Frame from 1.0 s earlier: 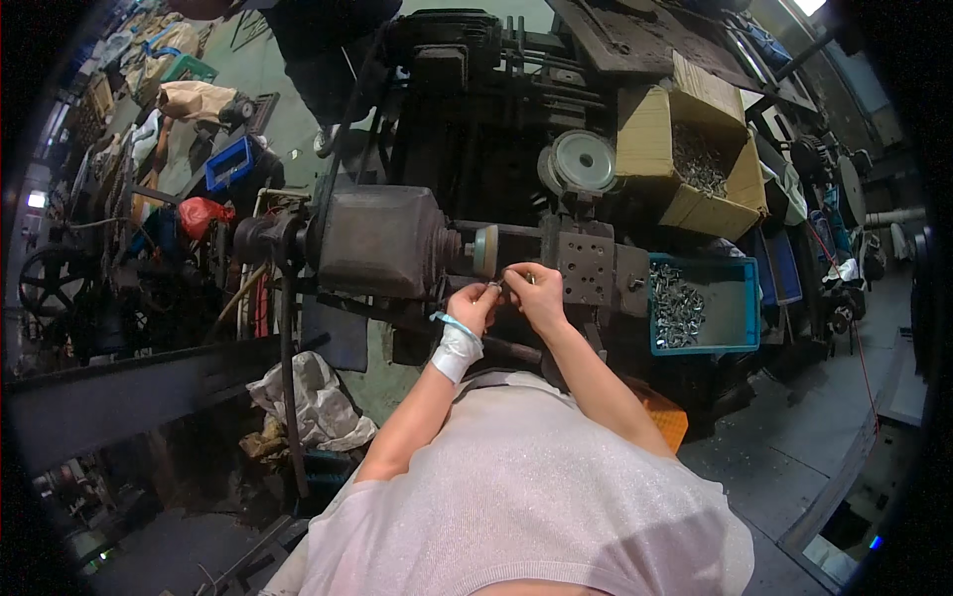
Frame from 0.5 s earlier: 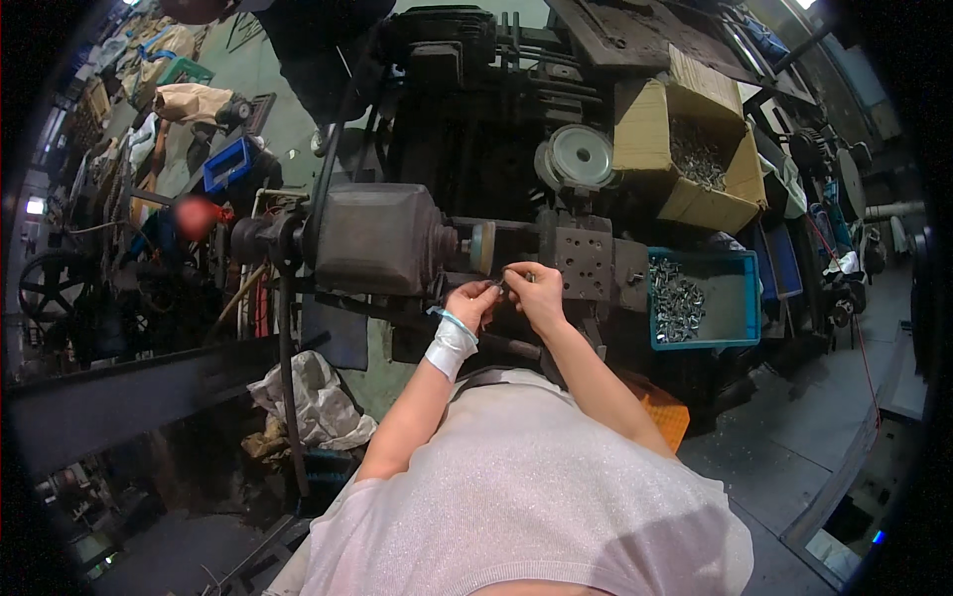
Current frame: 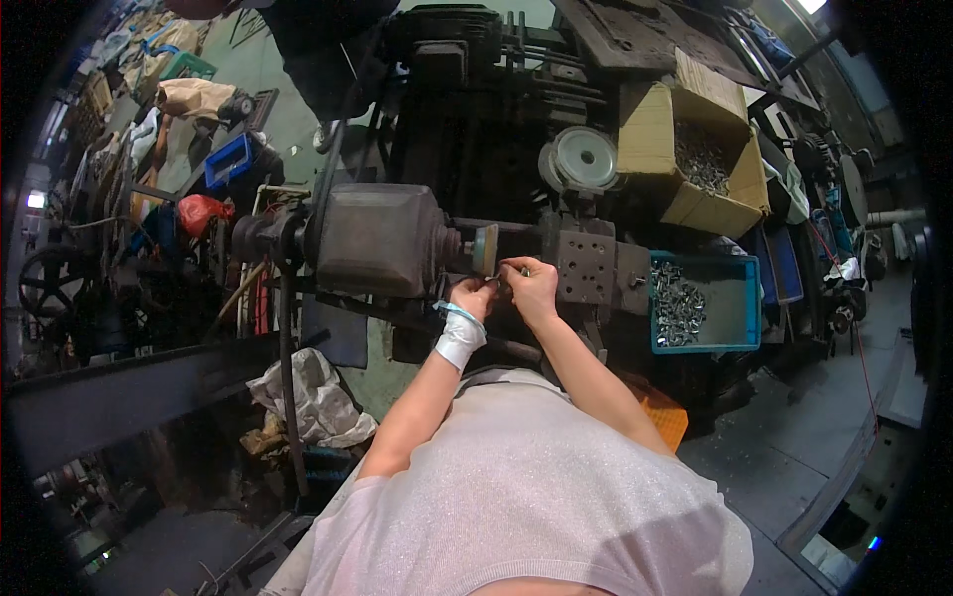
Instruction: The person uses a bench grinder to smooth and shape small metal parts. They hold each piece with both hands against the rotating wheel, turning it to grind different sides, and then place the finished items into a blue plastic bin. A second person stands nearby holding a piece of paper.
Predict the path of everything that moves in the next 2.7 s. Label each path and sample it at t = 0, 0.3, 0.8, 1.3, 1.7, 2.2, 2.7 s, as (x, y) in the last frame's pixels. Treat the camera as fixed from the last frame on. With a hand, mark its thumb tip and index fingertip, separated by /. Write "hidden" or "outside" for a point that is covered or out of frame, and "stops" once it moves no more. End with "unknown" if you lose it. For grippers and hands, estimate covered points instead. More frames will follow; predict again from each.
small metal part: (493, 279) (494, 280) (484, 317) (488, 315) (506, 302) (501, 292) (490, 279)
left hand: (494, 279)/(494, 286) (494, 281)/(496, 288) (482, 297)/(487, 289) (479, 293)/(486, 286) (500, 307)/(504, 296) (498, 295)/(498, 300) (494, 278)/(497, 290)
right hand: (503, 265)/(502, 262) (507, 266)/(505, 262) (518, 297)/(517, 302) (499, 315)/(499, 309) (518, 294)/(517, 294) (514, 283)/(511, 285) (504, 269)/(505, 265)

